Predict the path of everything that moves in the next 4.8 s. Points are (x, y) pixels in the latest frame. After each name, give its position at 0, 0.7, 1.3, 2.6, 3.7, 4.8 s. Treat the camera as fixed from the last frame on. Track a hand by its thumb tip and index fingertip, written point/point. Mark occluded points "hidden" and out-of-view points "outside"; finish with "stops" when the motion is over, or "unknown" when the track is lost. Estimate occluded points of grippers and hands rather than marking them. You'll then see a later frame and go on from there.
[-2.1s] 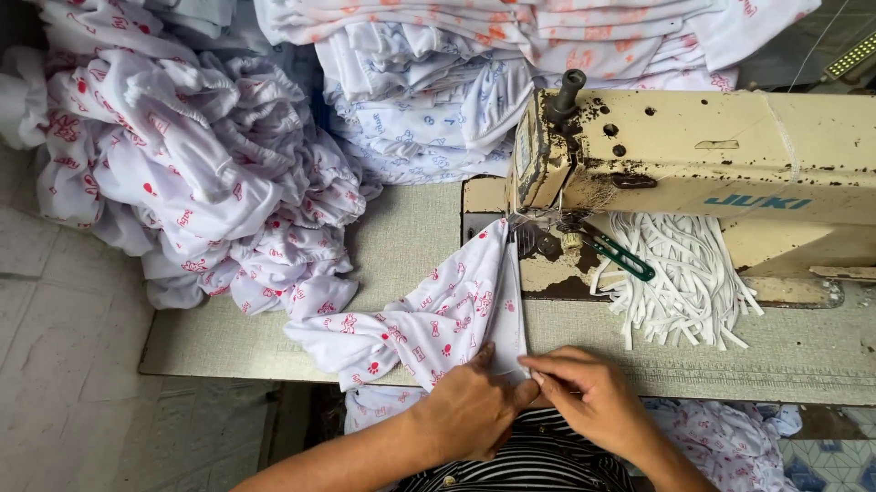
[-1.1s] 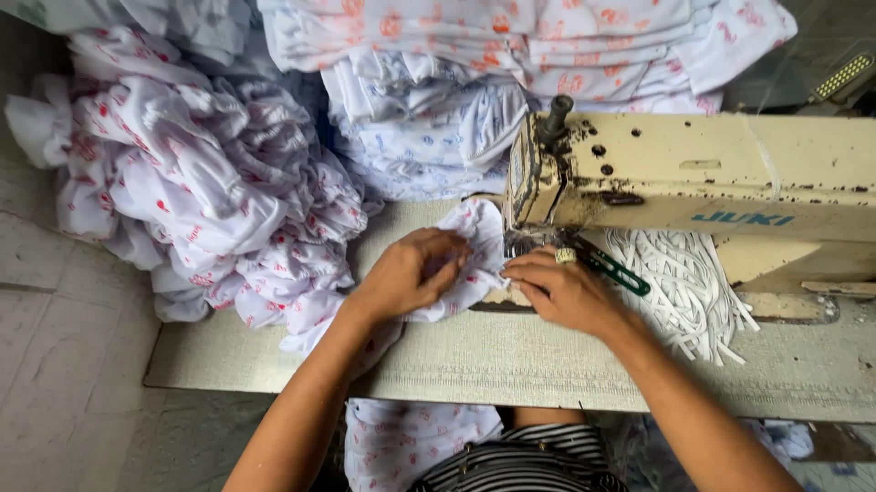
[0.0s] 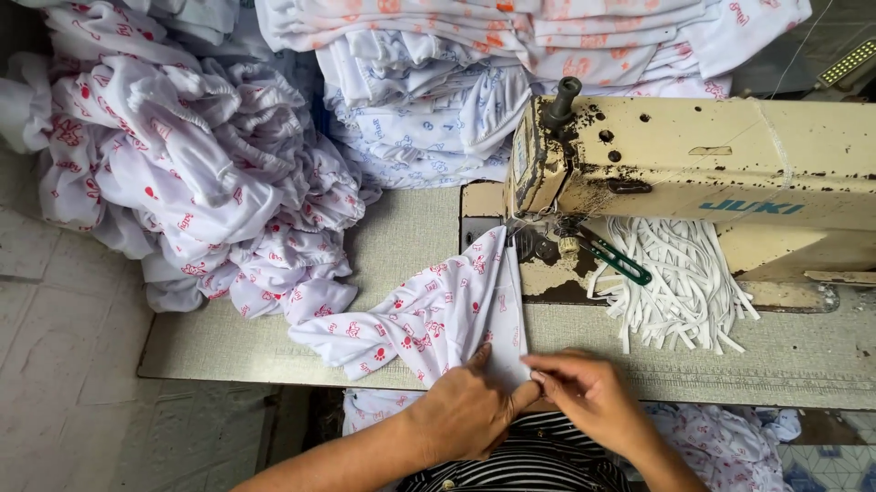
white garment with red print: (438, 317) (417, 268) (427, 302) (411, 291) (412, 237) (412, 237)
white garment with red print: hidden hidden hidden hidden (405, 435) (441, 417)
left hand: (507, 429)/(539, 379) (492, 290)/(504, 280) (515, 434)/(500, 418) (500, 333)/(491, 323) (444, 350)/(454, 338) (395, 392)/(397, 389)
right hand: (542, 389)/(527, 357) (518, 330)/(507, 324) (512, 406)/(505, 374) (515, 394)/(505, 379) (498, 470)/(474, 441) (474, 378)/(473, 379)

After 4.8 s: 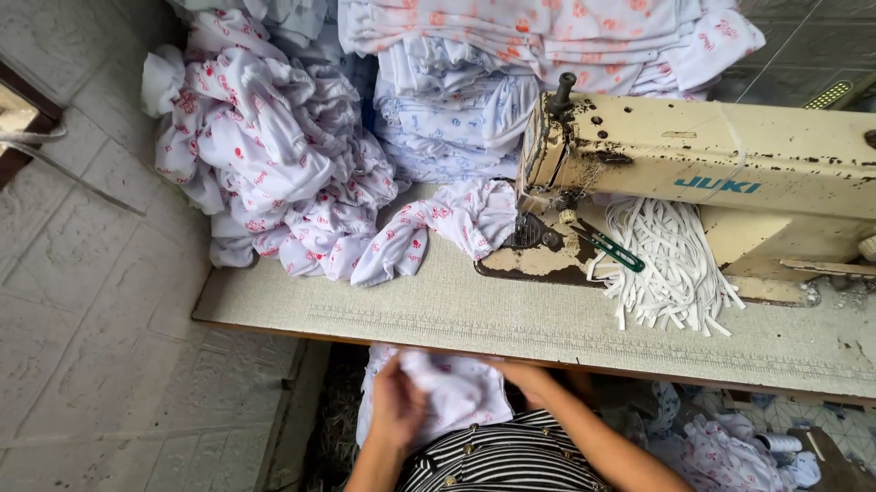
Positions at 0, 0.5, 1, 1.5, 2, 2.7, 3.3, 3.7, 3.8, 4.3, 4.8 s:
white garment with red print: (449, 390) (414, 393) (384, 392) (461, 403) (468, 356) (527, 310) (524, 293) (527, 260) stops
white elastic strip: hidden hidden hidden hidden hidden hidden hidden (579, 293) (546, 307) (481, 297) (524, 323)
left hand: (409, 358)/(411, 355) (540, 465)/(535, 477) (280, 389)/(285, 345) (551, 438)/(592, 387) (497, 383)/(493, 321) (501, 240)/(504, 235) (485, 223)/(491, 214) (552, 299)/(568, 267) (513, 319)/(534, 302) (366, 298)/(356, 299) (474, 298)/(481, 286)
right hand: (481, 361)/(480, 365) (392, 388)/(383, 383) (523, 412)/(503, 390) (489, 474)/(472, 442) (531, 421)/(523, 371) (545, 238)/(561, 246) (648, 244)/(652, 239) (557, 303)/(551, 300) (565, 312)/(556, 304) (611, 310)/(606, 294) (564, 300)/(554, 293)

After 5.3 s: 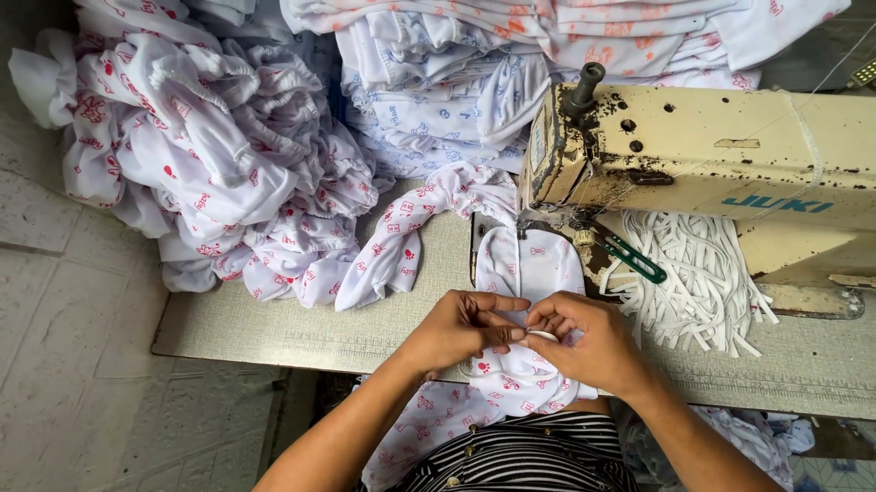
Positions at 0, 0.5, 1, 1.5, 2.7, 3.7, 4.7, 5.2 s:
white garment with red print: (531, 287) (527, 325) (531, 310) (529, 305) (546, 311) (480, 302) (494, 294) (433, 279)
white elastic strip: (534, 335) (522, 244) (537, 245) (524, 248) hidden hidden hidden hidden
left hand: (525, 337)/(531, 305) (512, 246)/(515, 245) (511, 251)/(508, 240) (496, 254)/(517, 250) (563, 276)/(539, 224) (516, 255)/(527, 244) (434, 352)/(454, 302) (512, 301)/(505, 298)
right hand: (525, 341)/(529, 324) (541, 242)/(534, 248) (537, 250)/(540, 250) (560, 257)/(539, 262) (832, 300)/(835, 285) (574, 248)/(593, 248) (558, 289)/(559, 272) (528, 380)/(528, 381)

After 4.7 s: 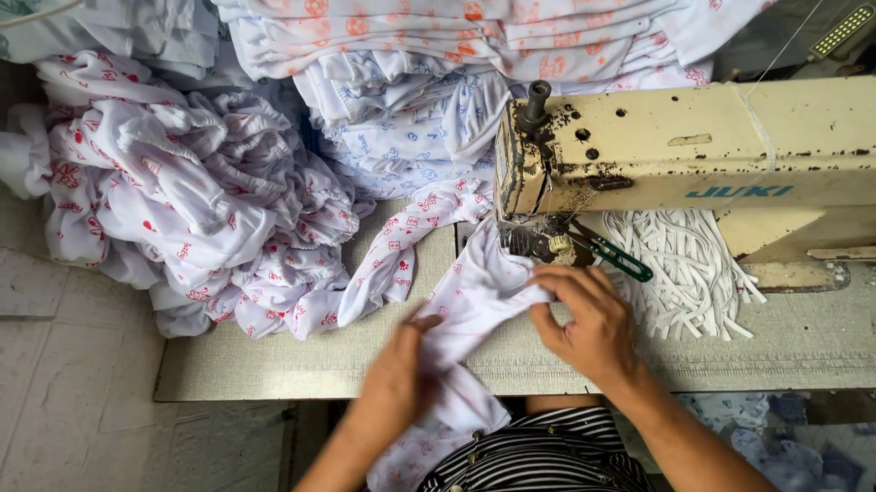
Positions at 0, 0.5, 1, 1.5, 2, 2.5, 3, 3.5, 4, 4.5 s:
white garment with red print: (465, 314) (406, 309) (435, 332) (410, 311) (436, 297) (410, 301) (439, 324) (417, 299) (409, 274) (436, 288)
left hand: (425, 372)/(438, 320) (495, 312)/(490, 309) (499, 450)/(525, 386) (492, 320)/(512, 300) (451, 270)/(461, 256) (524, 305)/(517, 291) (502, 427)/(525, 378) (491, 325)/(511, 302) (458, 274)/(470, 267) (522, 322)/(516, 295)
right hand: (538, 296)/(537, 279) (519, 389)/(519, 391) (529, 393)/(512, 374) (518, 374)/(505, 361) (515, 274)/(502, 270) (497, 397)/(496, 381) (535, 381)/(526, 328) (514, 375)/(501, 364) (513, 279)/(498, 277) (477, 402)/(497, 396)

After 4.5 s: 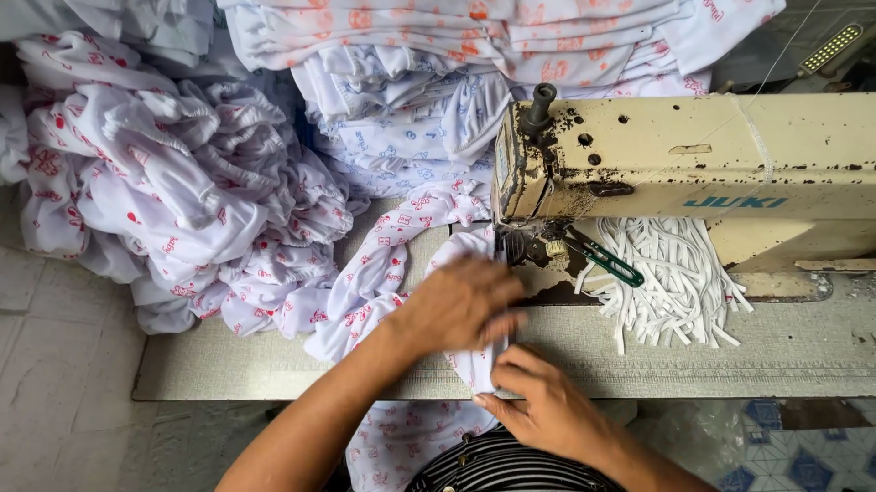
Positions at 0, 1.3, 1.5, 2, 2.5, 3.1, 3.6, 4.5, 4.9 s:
white garment with red print: (438, 287) (405, 281) (422, 266) (401, 309) (407, 277) (399, 310) (396, 273) stops
white garment with red print: hidden hidden hidden hidden hidden hidden (413, 428) (452, 430) (449, 422)
left hand: (526, 323)/(518, 297) (479, 290)/(498, 278) (459, 293)/(472, 290) (505, 320)/(483, 330) (480, 299)/(501, 266) (491, 312)/(489, 302) (481, 269)/(493, 262) (453, 411)/(445, 406) (458, 401)/(454, 407)
right hand: (476, 403)/(496, 397) (512, 326)/(496, 320) (509, 290)/(496, 286) (512, 399)/(503, 378) (512, 334)/(501, 327) (510, 380)/(499, 366) (511, 323)/(495, 315) (481, 385)/(471, 377) (474, 434)/(483, 408)

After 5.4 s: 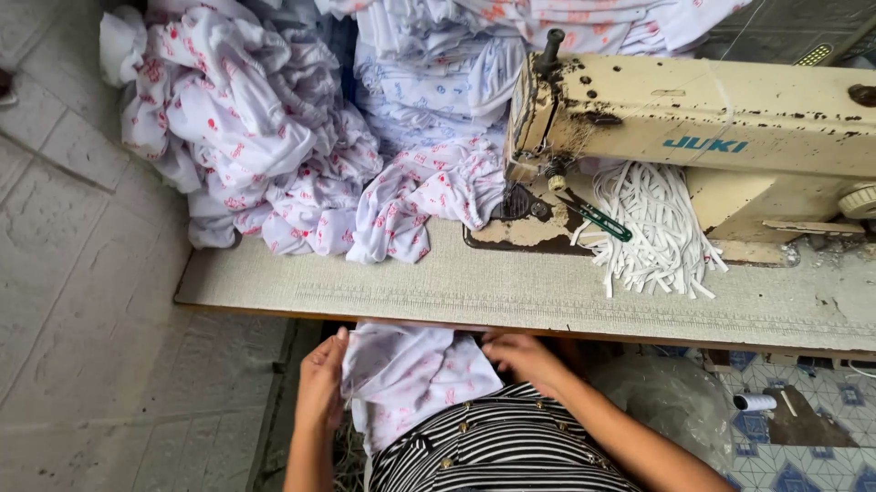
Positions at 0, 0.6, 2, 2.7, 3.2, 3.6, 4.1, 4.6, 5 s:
white garment with red print: (418, 369) (447, 378) (523, 333) (512, 261) (507, 254) (505, 196) stops
white elastic strip: hidden hidden hidden hidden hidden (541, 250) (482, 245) (530, 284) (506, 280)
left hand: (347, 331)/(355, 350) (397, 389)/(399, 339) (503, 318)/(488, 319) (485, 187)/(484, 186) (479, 189)/(483, 182) (522, 255)/(533, 233) (382, 241)/(366, 244) (465, 257)/(474, 244) (511, 261)/(516, 244)
right hand: (486, 351)/(479, 344) (454, 400)/(436, 384) (544, 327)/(536, 331) (538, 196)/(561, 211) (624, 177)/(634, 196) (526, 264)/(515, 260) (606, 267)/(600, 251) (578, 254)/(570, 244) (512, 274)/(515, 264)

